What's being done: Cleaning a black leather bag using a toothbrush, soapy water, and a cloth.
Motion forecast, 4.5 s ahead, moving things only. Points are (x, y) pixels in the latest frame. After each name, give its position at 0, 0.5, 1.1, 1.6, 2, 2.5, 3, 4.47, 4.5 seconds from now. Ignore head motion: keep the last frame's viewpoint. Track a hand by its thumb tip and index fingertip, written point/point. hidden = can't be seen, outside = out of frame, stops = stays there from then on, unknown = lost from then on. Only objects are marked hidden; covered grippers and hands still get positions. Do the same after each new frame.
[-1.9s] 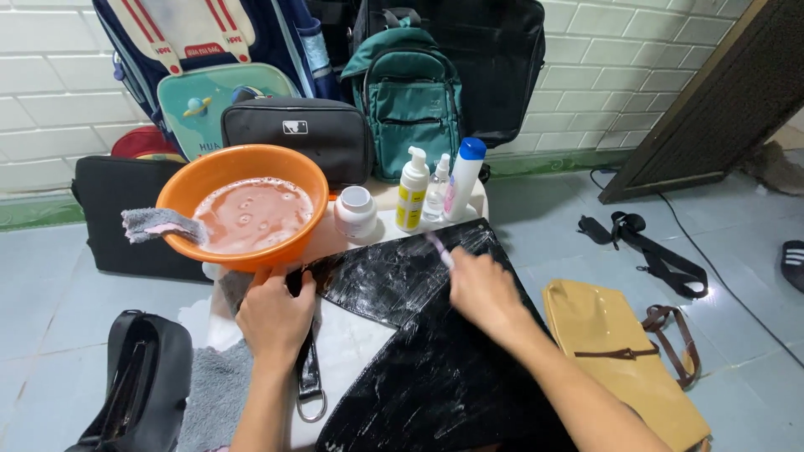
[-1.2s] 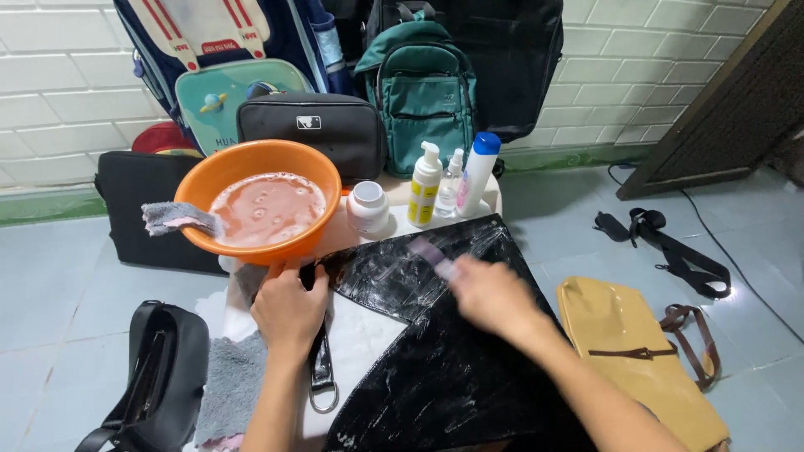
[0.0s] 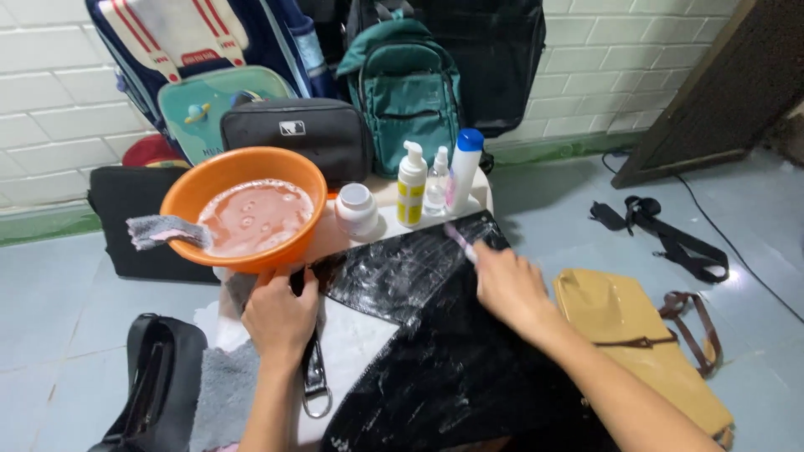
purple and white toothbrush: (466, 247) (489, 261) (539, 245) (482, 251) (475, 242) (481, 240) (424, 251) (506, 276) (494, 290)
right hand: (484, 265)/(483, 265) (516, 282)/(515, 277) (563, 278)/(549, 251) (513, 279)/(505, 271) (487, 270)/(487, 256) (493, 265)/(493, 254) (440, 280)/(439, 266) (524, 316)/(514, 299) (520, 323)/(511, 307)

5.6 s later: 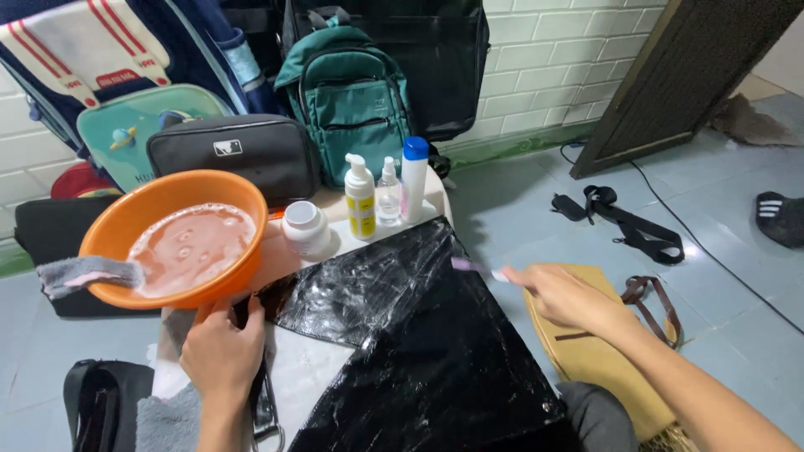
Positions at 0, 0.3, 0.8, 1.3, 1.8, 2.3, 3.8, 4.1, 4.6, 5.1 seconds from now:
purple and white toothbrush: (490, 271) (469, 241) (467, 271) (451, 298) (459, 280) (453, 290) (388, 385) (372, 407) outside outside
left hand: (253, 301)/(236, 323) (251, 302)/(235, 321) (251, 302)/(232, 322) (253, 303)/(234, 323) (253, 302)/(234, 325) (250, 303)/(231, 320) outside outside outside outside
right hand: (539, 291)/(506, 274) (517, 260)/(485, 246) (515, 282)/(479, 271) (507, 304)/(465, 299) (490, 296)/(474, 290) (497, 313)/(467, 290) (428, 442)/(405, 386) outside/(393, 404) outside outside

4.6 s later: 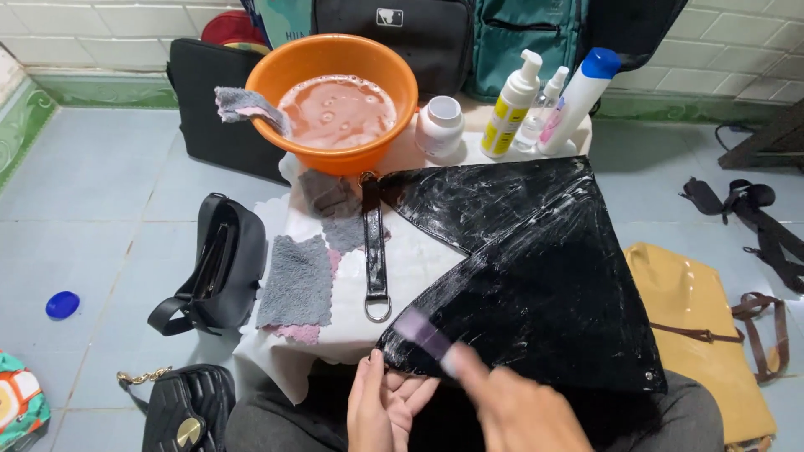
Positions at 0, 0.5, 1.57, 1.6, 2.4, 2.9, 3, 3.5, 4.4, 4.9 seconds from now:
purple and white toothbrush: (441, 350) (411, 383) (496, 355) (474, 369) (553, 364) (561, 368) (503, 399) (585, 377) (554, 400) (653, 368)
left hand: (374, 359)/(395, 349) (374, 352)/(405, 351) (408, 362)/(449, 345) (412, 362)/(453, 343) (448, 366)/(493, 357) (460, 366)/(506, 359) (478, 363)/(505, 402) (496, 361)/(537, 356) (538, 352)/(588, 361) (578, 343)/(629, 348)
right hand: (485, 402)/(457, 344) (458, 429)/(437, 396) (494, 428)/(495, 372) (486, 431)/(488, 378) (562, 435)/(566, 376) (575, 436)/(576, 380) outside/(514, 401) (597, 446)/(602, 389) outside/(567, 409) (664, 441)/(663, 387)

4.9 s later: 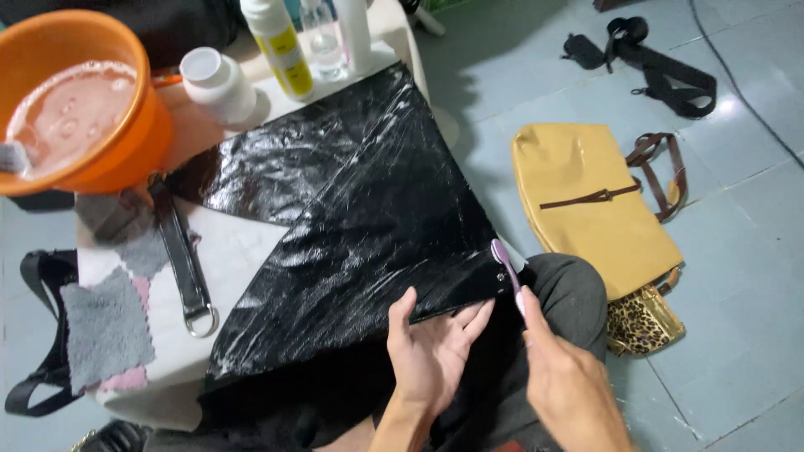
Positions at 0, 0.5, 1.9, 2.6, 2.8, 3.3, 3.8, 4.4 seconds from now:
purple and white toothbrush: (514, 279) (498, 301) (540, 296) (592, 313) (503, 295) (507, 289) stops
left hand: (412, 292)/(472, 275) (415, 298)/(463, 283) (430, 292)/(488, 285) (441, 304)/(492, 303) (448, 305)/(499, 298) (457, 357)/(495, 325) (430, 338)/(469, 299) (468, 346)/(442, 376)
right hand: (533, 346)/(526, 294) (519, 356)/(513, 308) (542, 344)/(536, 329) (577, 378)/(559, 373) (513, 334)/(508, 327) (512, 338)/(510, 322) (517, 332)/(507, 319) (512, 328)/(510, 328)

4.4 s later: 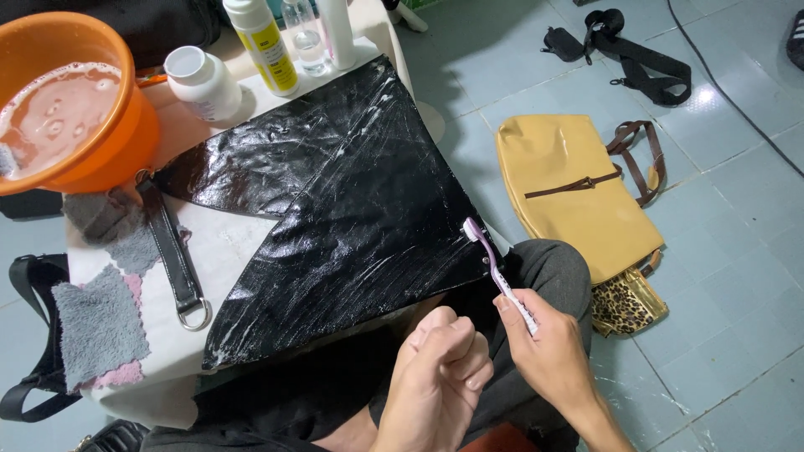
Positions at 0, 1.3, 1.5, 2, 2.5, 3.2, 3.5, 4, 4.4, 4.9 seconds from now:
purple and white toothbrush: (495, 269) (483, 306) (454, 317) (428, 307) (472, 252) (454, 277) (457, 240) (417, 264) (468, 208) (420, 244)
left hand: (459, 323)/(433, 352) (414, 281)/(476, 286) (419, 278)/(440, 299) (398, 269)/(466, 258) (399, 266)/(449, 251) (390, 268)/(447, 262) (392, 268)/(444, 253) (376, 269)/(420, 261) (374, 277)/(426, 247) (359, 290)/(402, 270)
right hand: (503, 307)/(501, 308) (510, 366)/(500, 315) (482, 385)/(468, 330) (472, 365)/(444, 312) (500, 298)/(494, 252) (486, 324)/(474, 277) (485, 279)/(478, 246) (467, 309)/(439, 266) (515, 256)/(484, 207) (459, 271)/(443, 251)

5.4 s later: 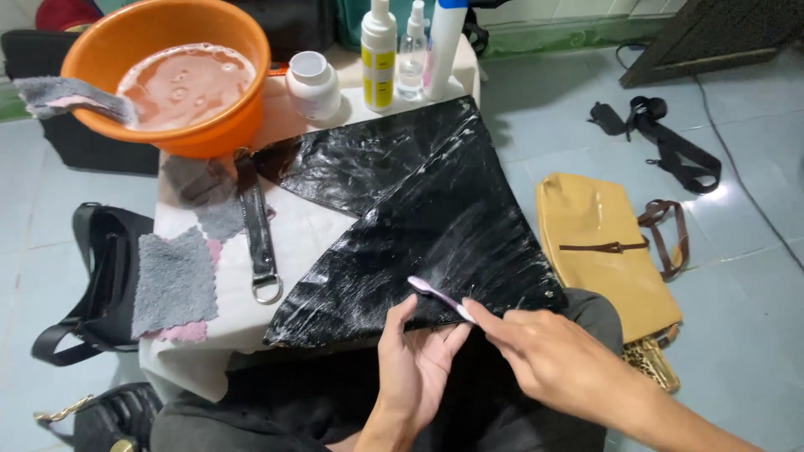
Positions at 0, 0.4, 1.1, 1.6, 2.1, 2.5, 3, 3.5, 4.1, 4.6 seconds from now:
purple and white toothbrush: (450, 301) (471, 220) (442, 244) (448, 218) (464, 214) (426, 253) (484, 163) (502, 168) (532, 254) (540, 248)
left hand: (412, 300)/(446, 291) (401, 310)/(439, 286) (396, 315)/(438, 282) (380, 303)/(410, 275) (398, 301)/(415, 278) (390, 301)/(413, 279) (397, 293)/(414, 274) (464, 309)/(483, 316) (523, 297)/(535, 287) (522, 303)/(531, 297)
right hand: (502, 347)/(466, 306) (508, 255)/(466, 205) (474, 278)/(446, 237) (486, 278)/(458, 247) (496, 255)/(477, 223) (472, 296)/(445, 260) (512, 195)/(497, 171) (534, 176)/(519, 178) (596, 236)/(562, 253) (594, 232)/(556, 246)

